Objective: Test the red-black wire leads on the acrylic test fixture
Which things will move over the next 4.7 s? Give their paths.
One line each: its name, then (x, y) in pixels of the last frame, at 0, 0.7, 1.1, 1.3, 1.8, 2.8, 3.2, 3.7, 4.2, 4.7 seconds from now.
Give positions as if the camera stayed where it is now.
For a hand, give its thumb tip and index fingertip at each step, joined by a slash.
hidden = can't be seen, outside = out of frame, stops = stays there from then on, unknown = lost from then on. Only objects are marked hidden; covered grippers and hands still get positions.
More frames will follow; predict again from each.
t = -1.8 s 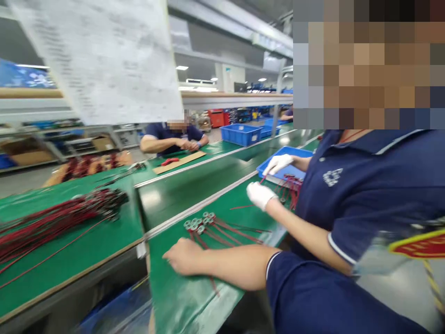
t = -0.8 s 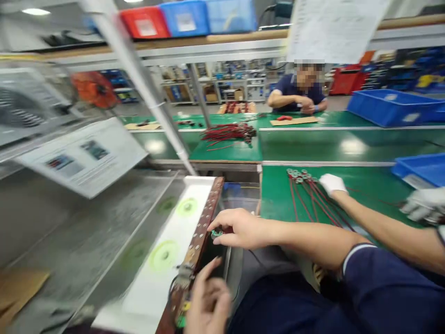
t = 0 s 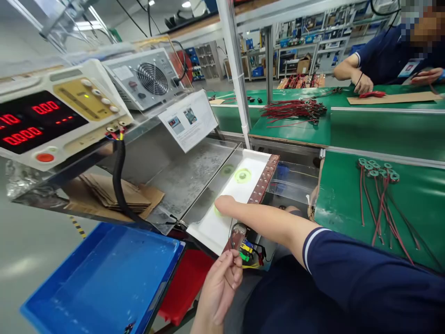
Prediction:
red-black wire lead with round module: (230, 232) (233, 206) (237, 205) (236, 205) (235, 205) hidden hidden hidden (230, 209) (229, 209)
left hand: (235, 255)/(238, 254) (245, 240)/(235, 243) (251, 237)/(240, 239) (250, 237)/(239, 240) (246, 239)/(237, 241) unknown
right hand: (224, 211)/(221, 210) (276, 187)/(274, 185) (273, 186)/(270, 186) (272, 186)/(270, 186) (273, 186)/(269, 186) (270, 185)/(267, 184) (269, 186)/(266, 184) (271, 188)/(268, 186) stops

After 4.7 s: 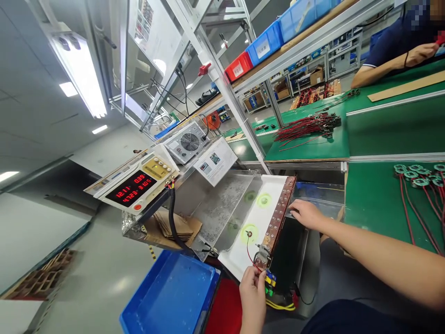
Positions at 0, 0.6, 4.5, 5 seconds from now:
right hand: (292, 211)/(288, 211) (292, 211)/(288, 210) (389, 169)/(394, 165) (398, 153)/(401, 151)

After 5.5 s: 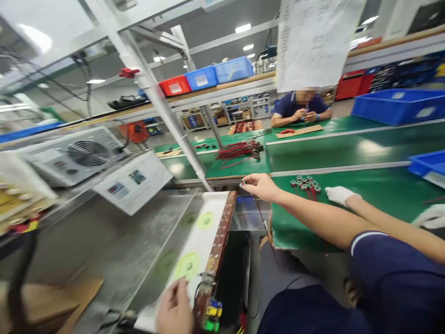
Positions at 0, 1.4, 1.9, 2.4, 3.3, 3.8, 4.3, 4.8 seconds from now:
red-black wire lead with round module: (243, 186) hidden (195, 259) (193, 260) (195, 258) stops

